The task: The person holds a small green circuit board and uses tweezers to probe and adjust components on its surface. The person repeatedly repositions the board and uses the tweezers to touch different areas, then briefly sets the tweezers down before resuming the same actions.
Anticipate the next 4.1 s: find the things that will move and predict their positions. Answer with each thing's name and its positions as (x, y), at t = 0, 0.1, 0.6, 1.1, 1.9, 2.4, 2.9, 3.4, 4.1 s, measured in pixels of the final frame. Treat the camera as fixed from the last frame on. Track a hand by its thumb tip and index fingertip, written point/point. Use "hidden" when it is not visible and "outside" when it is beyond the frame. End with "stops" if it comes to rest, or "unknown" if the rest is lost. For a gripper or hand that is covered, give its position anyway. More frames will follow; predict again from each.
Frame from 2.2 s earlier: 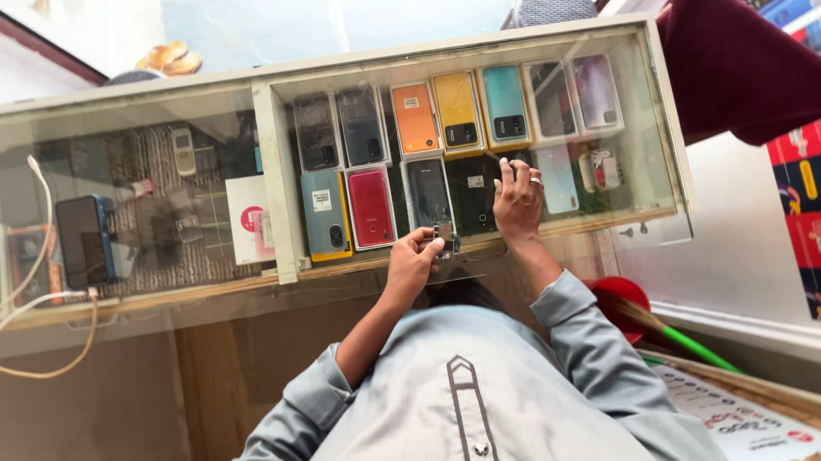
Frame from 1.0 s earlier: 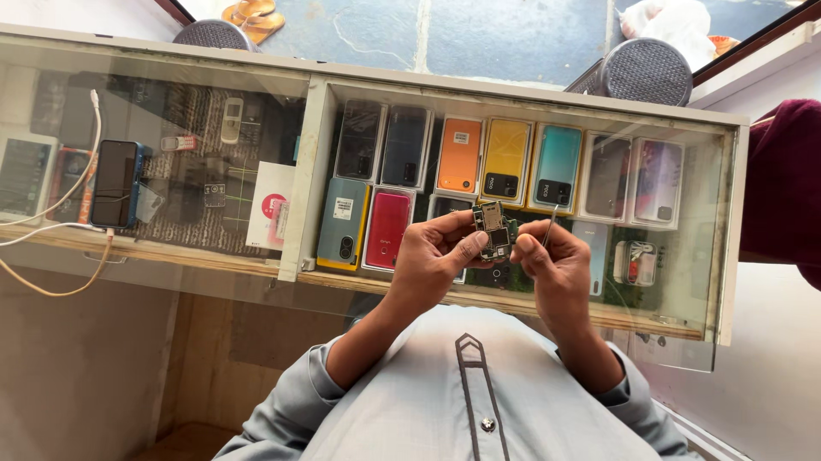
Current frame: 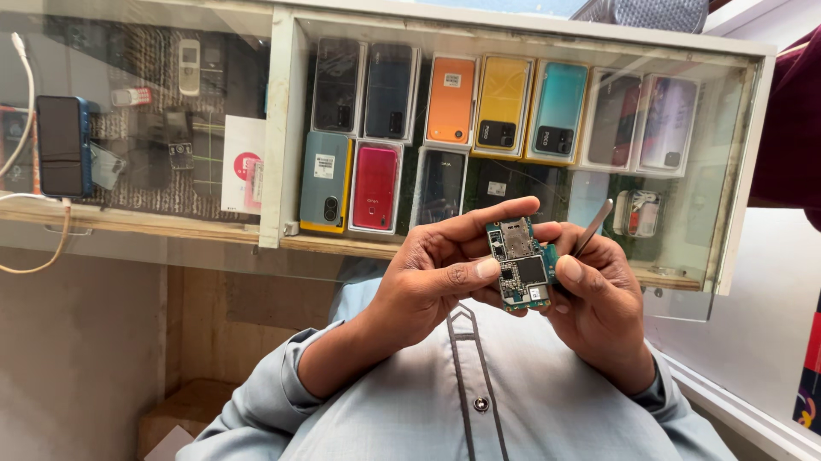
small green circuit board: (521, 264) (520, 264) (511, 266) (516, 267) (517, 269) (515, 268) (512, 268) (504, 264) (497, 267)
metal tweezers: (584, 239) (583, 240) (570, 251) (579, 244) (581, 245) (578, 243) (577, 244) (612, 260) hidden
left hand: (490, 262)/(528, 202) (489, 262)/(527, 203) (484, 263)/(521, 211) (488, 259)/(526, 208) (492, 260)/(528, 210) (489, 260)/(527, 211) (484, 260)/(523, 212) (476, 261)/(512, 206) (476, 262)/(501, 212)
right hand: (574, 262)/(546, 248) (574, 263)/(546, 250) (554, 274)/(532, 255) (568, 269)/(538, 249) (570, 269)/(539, 252) (568, 267)/(537, 249) (567, 268)/(535, 250) (593, 259)/(565, 272) outside

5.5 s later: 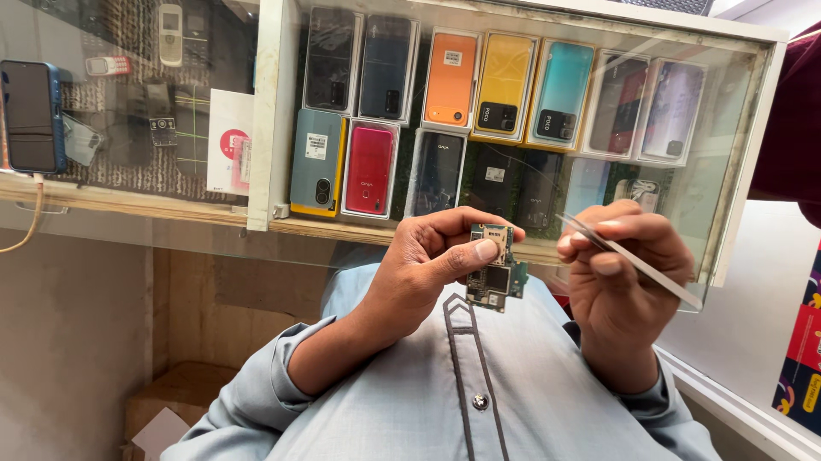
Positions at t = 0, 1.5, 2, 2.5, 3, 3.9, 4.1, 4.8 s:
small green circuit board: (493, 266) (475, 277) (475, 276) (474, 275) (472, 274) (476, 280) (479, 281) (492, 281)
metal tweezers: (629, 259) (618, 264) (620, 267) (621, 265) (618, 272) (619, 258) stops
left hand: (491, 246)/(516, 232) (486, 247)/(508, 246) (486, 248)/(508, 248) (487, 247)/(508, 246) (486, 248)/(507, 246) (492, 254)/(510, 253) (494, 256)/(511, 253) (499, 269)/(511, 249)
right hand: (611, 263)/(603, 235) (564, 249)/(571, 243) (561, 251)/(571, 240) (562, 254)/(570, 237) (554, 261)/(559, 242) (565, 252)/(569, 235) (567, 251)/(573, 236) (583, 255)/(585, 240)

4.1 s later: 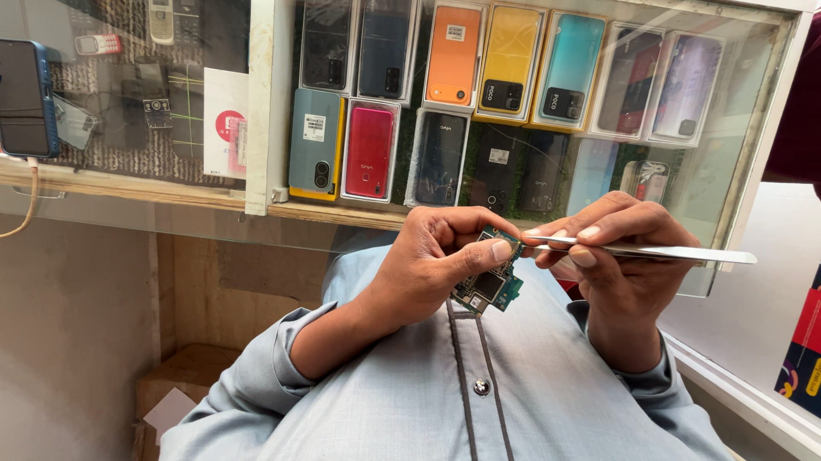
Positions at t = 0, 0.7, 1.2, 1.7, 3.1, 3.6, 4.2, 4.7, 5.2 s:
small green circuit board: (489, 273) (503, 273) (503, 273) (492, 261) (494, 254) stops
metal tweezers: (639, 251) (635, 253) (632, 253) (630, 255) (620, 272) (620, 271) (624, 268) (623, 262) (622, 259)
left hand: (506, 247)/(523, 244) (511, 260)/(524, 240) (511, 261)/(521, 240) (495, 239)/(512, 224) stops
right hand: (583, 244)/(590, 229) (600, 248)/(602, 233) (603, 251)/(604, 234) (589, 245)/(594, 232) (566, 259)/(578, 239) (565, 260)/(575, 241) (570, 255)/(584, 237) (569, 251)/(580, 236) (565, 245)/(579, 231)

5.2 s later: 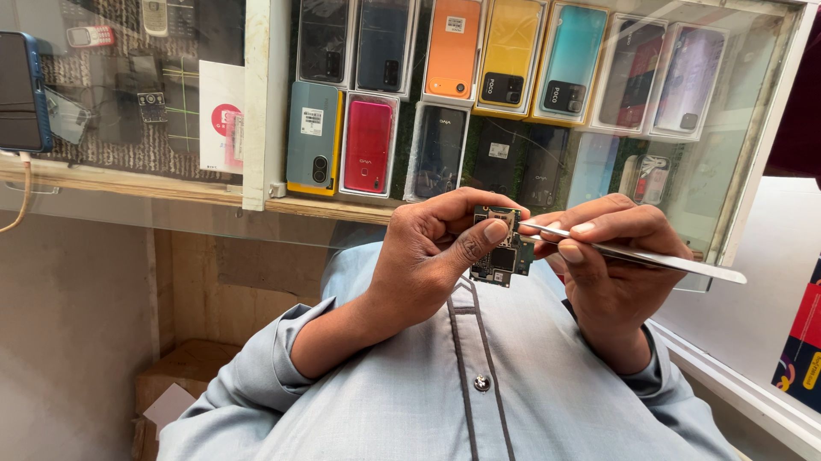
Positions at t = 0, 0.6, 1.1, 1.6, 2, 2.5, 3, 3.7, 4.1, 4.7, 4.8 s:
small green circuit board: (498, 246) (502, 248) (506, 248) (508, 240) (517, 233) (519, 230) (519, 228) (516, 224) (513, 215) (525, 233) (528, 237)
metal tweezers: (631, 255) (633, 249) (643, 254) (659, 257) hidden hidden hidden hidden (663, 232) (653, 288) (656, 290)
left hand: (499, 231)/(518, 212) (502, 229)/(519, 209) (498, 225)/(519, 205) (496, 215)/(517, 197) (504, 208)/(527, 188) (507, 210)/(532, 186) (502, 209)/(529, 184) (504, 212)/(524, 180) (501, 206)/(516, 163) (511, 224)/(529, 180) (514, 230)/(532, 181)
right hand: (573, 240)/(587, 226) (580, 239)/(587, 230) (597, 244)/(607, 231) (615, 244)/(628, 226) (756, 259)/(772, 241) (786, 257)/(790, 234) (807, 258)/(799, 227) (783, 246)/(760, 210) (662, 231)/(646, 199) (600, 256)/(608, 233) (603, 261)/(611, 238)

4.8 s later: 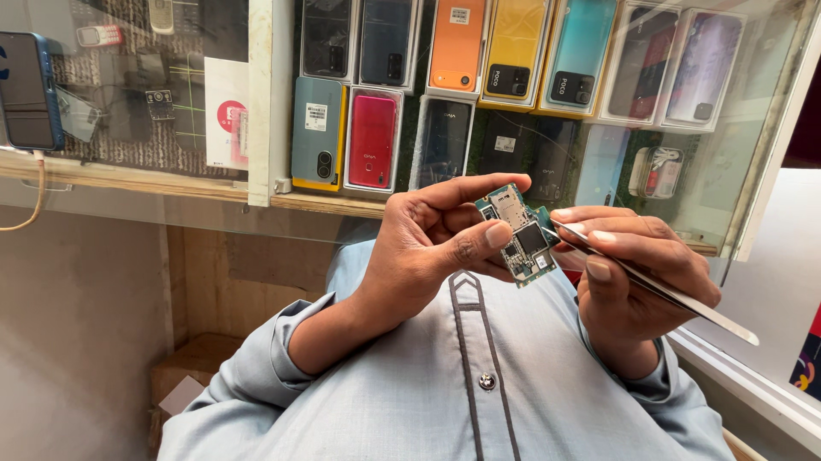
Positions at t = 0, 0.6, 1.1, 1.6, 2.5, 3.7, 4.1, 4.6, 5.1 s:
small green circuit board: (518, 236) (529, 282) (526, 300) (524, 295) (526, 291) (525, 270) (525, 260) (524, 241) (510, 241)
metal tweezers: (653, 283) (685, 320) (692, 349) (691, 343) (686, 329) (687, 316) (683, 320) (661, 333) (634, 303)
left hand: (501, 230)/(521, 178) (503, 286)/(534, 232) (495, 286)/(535, 245) (491, 282)/(533, 238) (501, 298)/(531, 247) (490, 255)/(530, 228) (495, 265)/(523, 216) (511, 271)/(511, 207) (497, 225)/(483, 222)
right hand: (596, 256)/(605, 232) (652, 317)/(643, 283) (667, 343)/(656, 314) (653, 329)/(650, 305) (652, 320)/(646, 292) (657, 311)/(649, 274) (655, 323)/(652, 282) (615, 320)/(620, 288) (584, 275)/(593, 254)

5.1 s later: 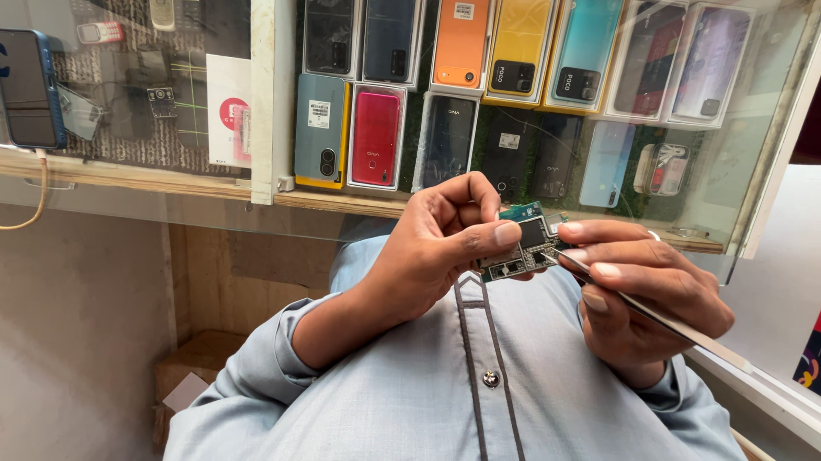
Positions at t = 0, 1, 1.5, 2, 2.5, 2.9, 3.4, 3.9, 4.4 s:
small green circuit board: (520, 243) (517, 256) (517, 256) (518, 253) (516, 255) (512, 255) (501, 252) (498, 252) (494, 252)
metal tweezers: (648, 311) (656, 314) (653, 314) (657, 319) (668, 298) (663, 303) (669, 299) (683, 296) (660, 298)
left hand: (507, 227)/(492, 222) (514, 233)/(550, 216) (513, 232)/(547, 214) (510, 232)/(532, 201) (510, 233)/(531, 205) (511, 238)/(538, 212) (510, 238)/(536, 213) (511, 241)/(531, 214) (505, 233)/(530, 215)
right hand: (596, 281)/(606, 259) (596, 289)/(609, 262) (589, 286)/(599, 263) (599, 287)/(611, 263) (622, 263)/(634, 241) (607, 272)/(623, 249) (599, 264)/(611, 241) (576, 264)/(586, 246) (573, 257)/(578, 247)

